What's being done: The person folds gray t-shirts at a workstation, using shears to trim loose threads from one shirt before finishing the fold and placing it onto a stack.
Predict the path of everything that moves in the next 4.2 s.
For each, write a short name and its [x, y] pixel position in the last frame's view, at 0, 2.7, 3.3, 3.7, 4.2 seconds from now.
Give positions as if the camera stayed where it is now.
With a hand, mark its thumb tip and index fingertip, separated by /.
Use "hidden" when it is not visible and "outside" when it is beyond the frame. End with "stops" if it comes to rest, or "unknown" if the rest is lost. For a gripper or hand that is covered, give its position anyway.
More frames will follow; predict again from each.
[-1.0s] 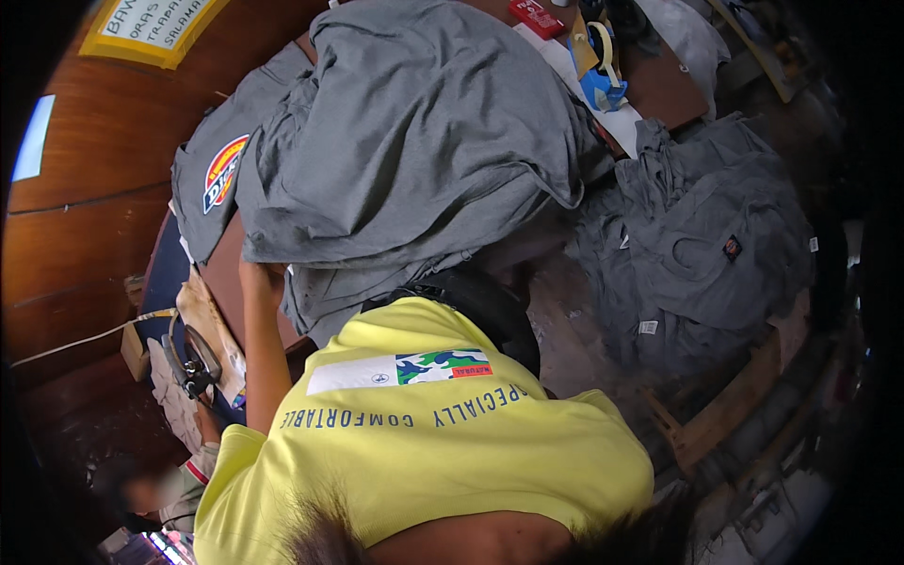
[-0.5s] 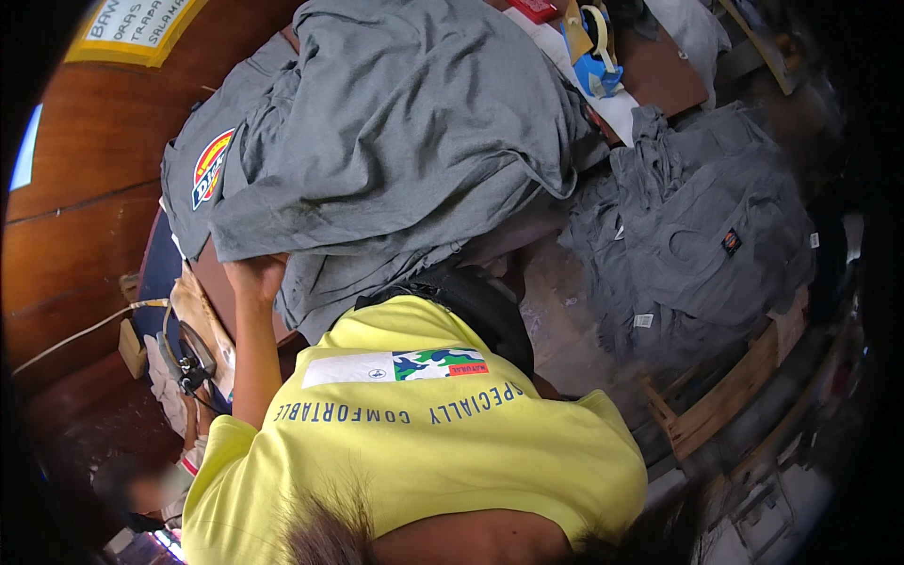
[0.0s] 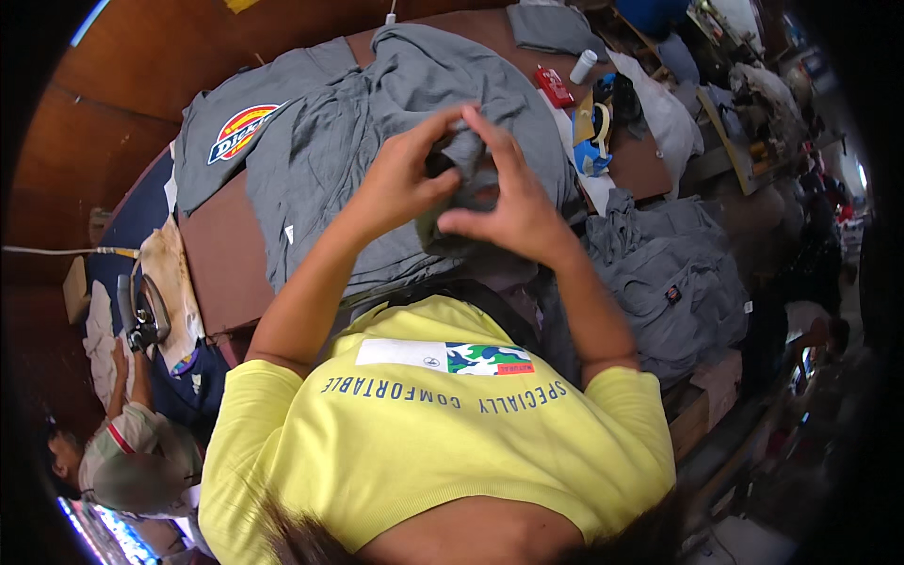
gray Dickies t-shirt: [459, 120] hidden [387, 177] [387, 192] [396, 190]

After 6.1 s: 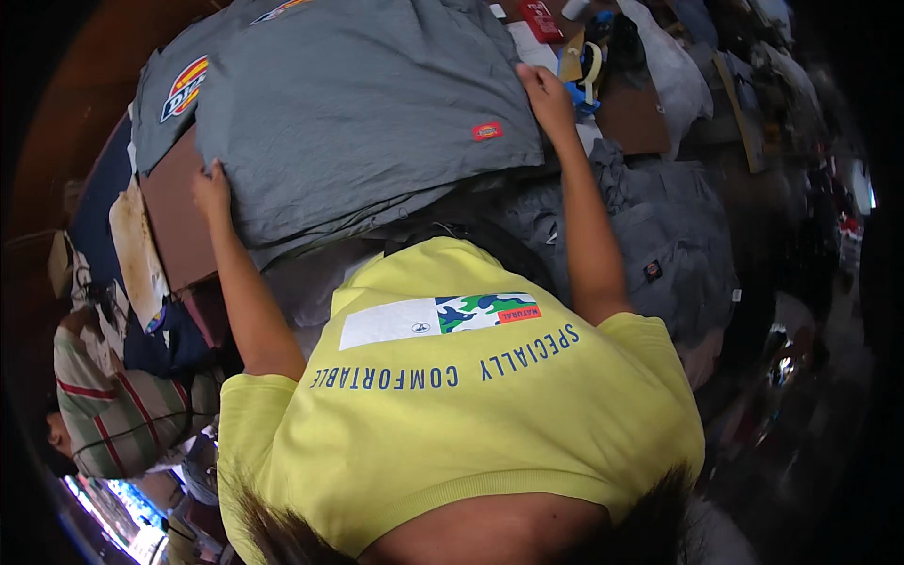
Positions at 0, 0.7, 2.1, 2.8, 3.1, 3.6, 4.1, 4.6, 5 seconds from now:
gray Dickies t-shirt: [364, 99] [362, 122] [349, 138] [370, 163] [397, 194] [381, 185] [385, 182] [392, 230] [347, 185]
left hand: [222, 156]/[208, 164] [196, 238]/[199, 233] [224, 230]/[216, 233] [250, 135]/[249, 131] [282, 243]/[308, 230] [216, 208]/[242, 184] [210, 218]/[247, 182] [203, 313]/[230, 296] [147, 208]/[167, 178]
right hand: [515, 71]/[522, 76] [562, 108]/[566, 110] [503, 128]/[519, 109] [434, 76]/[433, 87] [524, 152]/[503, 152] [616, 98]/[582, 86] [646, 113]/[600, 92] [659, 164]/[617, 133] [636, 41]/[588, 31]

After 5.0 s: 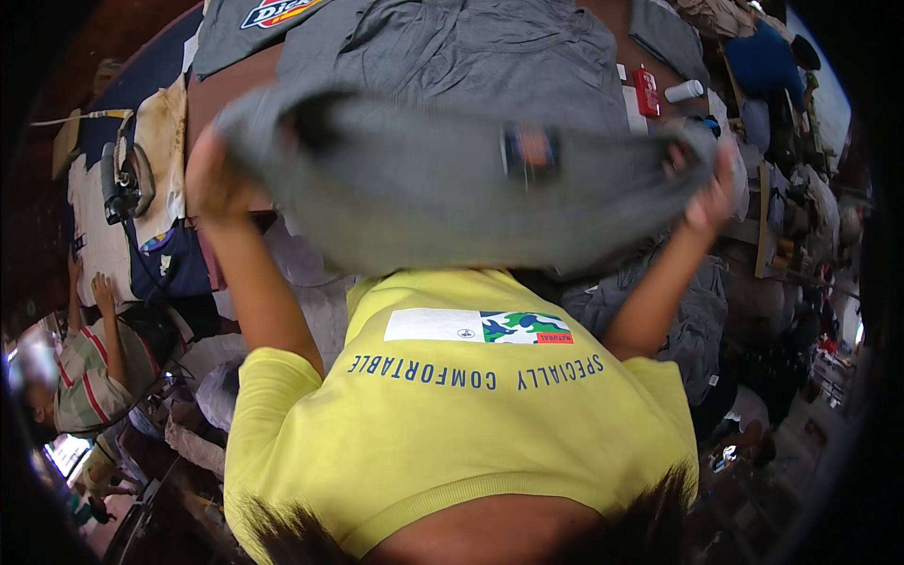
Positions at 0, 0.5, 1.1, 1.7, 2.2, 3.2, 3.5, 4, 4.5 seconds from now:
gray Dickies t-shirt: [466, 191] [468, 150] [470, 145] [465, 150] [464, 156] [470, 150] stops
left hand: [214, 126]/[255, 100] [313, 23]/[346, 30] [302, 80]/[307, 84] [335, 249]/[325, 234] [296, 240]/[297, 229] [359, 191]/[362, 165] [385, 84]/[371, 46] [378, 25]/[360, 17] [377, 11]/[354, 11]
right hand: [734, 162]/[706, 141] [618, 48]/[579, 50] [632, 87]/[606, 93] [590, 238]/[587, 222] [602, 239]/[605, 233] [595, 187]/[602, 174] [545, 105]/[556, 75] [553, 50]/[563, 37] [544, 61]/[553, 39]

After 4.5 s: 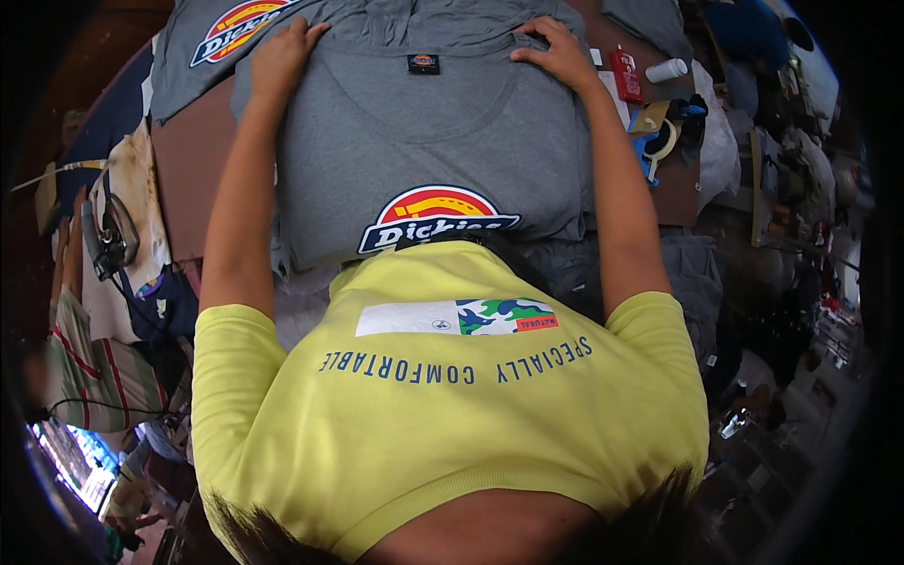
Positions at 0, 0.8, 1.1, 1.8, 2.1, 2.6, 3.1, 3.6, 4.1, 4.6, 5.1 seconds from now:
gray Dickies t-shirt: [431, 162] [431, 161] [434, 162] [431, 157] [432, 150] [463, 163] [478, 166] [481, 165] [466, 166] [455, 163] [456, 159]
left hand: [322, 29]/[298, 32] [527, 228]/[545, 173] [481, 148]/[491, 115] [313, 28]/[300, 29] [315, 31]/[302, 31] [452, 7]/outside [547, 24]/[534, 18] [523, 21]/[517, 23] [416, 85]/[424, 61] [425, 94]/[427, 61] [502, 65]/[485, 19]
right hand: [508, 57]/[516, 31] [504, 14]/[520, 12] [506, 22]/[520, 19] [517, 25]/[524, 23] [513, 23]/[525, 23] [604, 181]/[600, 181] [565, 237]/[568, 237] [567, 234]/[576, 228] [555, 244]/[564, 239] [557, 241]/[564, 237] [571, 224]/[584, 218]

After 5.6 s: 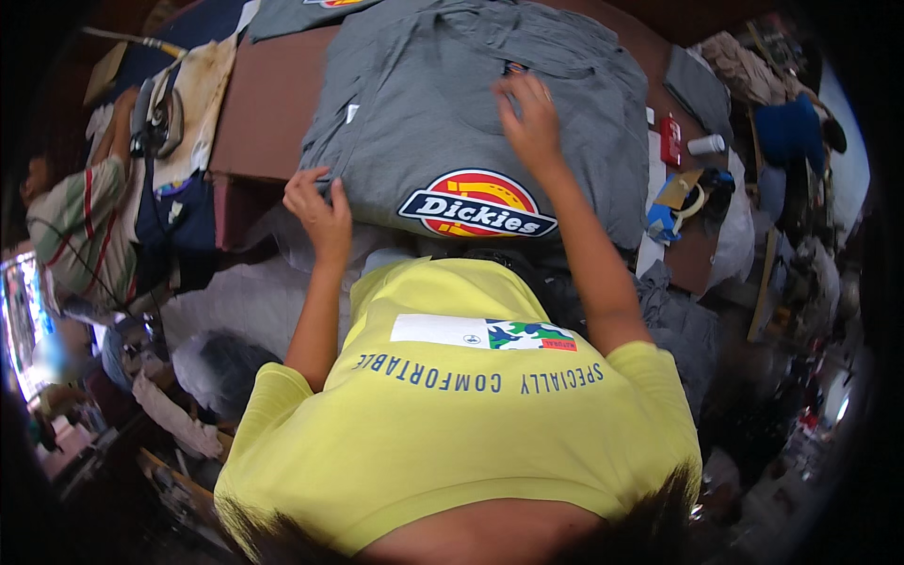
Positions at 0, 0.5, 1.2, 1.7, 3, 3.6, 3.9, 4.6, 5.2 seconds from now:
gray Dickies t-shirt: [477, 153] [458, 153] [480, 152] [480, 153] [487, 154] [484, 171] [482, 174] [486, 163] [509, 120]
left hand: [345, 180]/[333, 168] [350, 227]/[332, 214] [404, 252]/[396, 238] [391, 242]/[379, 241] [443, 9]/[421, 9] [367, 134]/[378, 129] [369, 134]/[379, 128] [391, 109]/[398, 80] unknown
right hand: [503, 100]/[501, 91] [439, 33]/[433, 17] [494, 69]/[495, 44] [494, 68]/[494, 43] [590, 70]/[602, 72] [600, 185]/[597, 175] [598, 187]/[596, 176] [593, 165]/[619, 147] [760, 106]/[749, 81]

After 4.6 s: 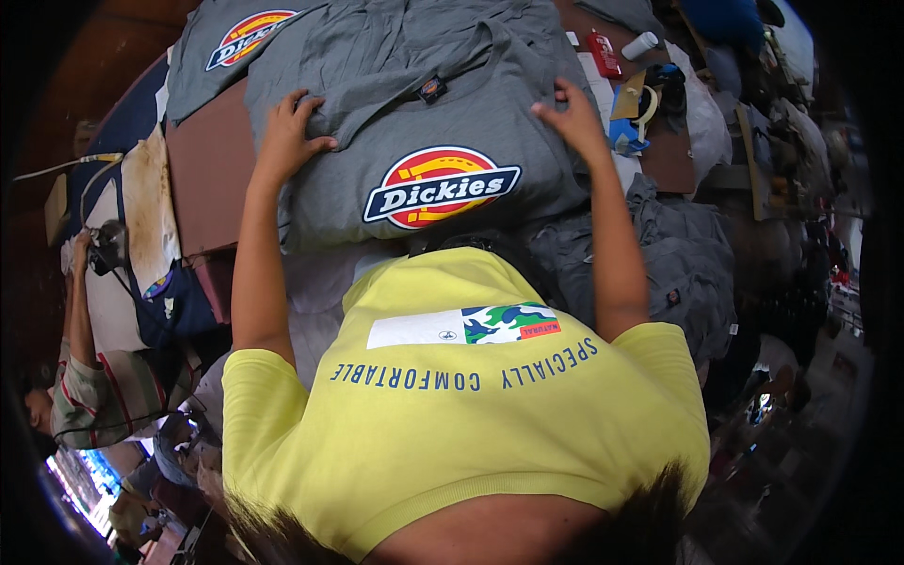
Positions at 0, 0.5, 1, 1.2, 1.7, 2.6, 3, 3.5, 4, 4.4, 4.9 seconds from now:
gray Dickies t-shirt: [435, 144] [433, 95] outside [421, 105] [426, 131] [413, 124] [397, 109] [406, 120] [411, 75] [421, 53] [476, 63]
right hand: [537, 107]/[556, 80] outside unknown

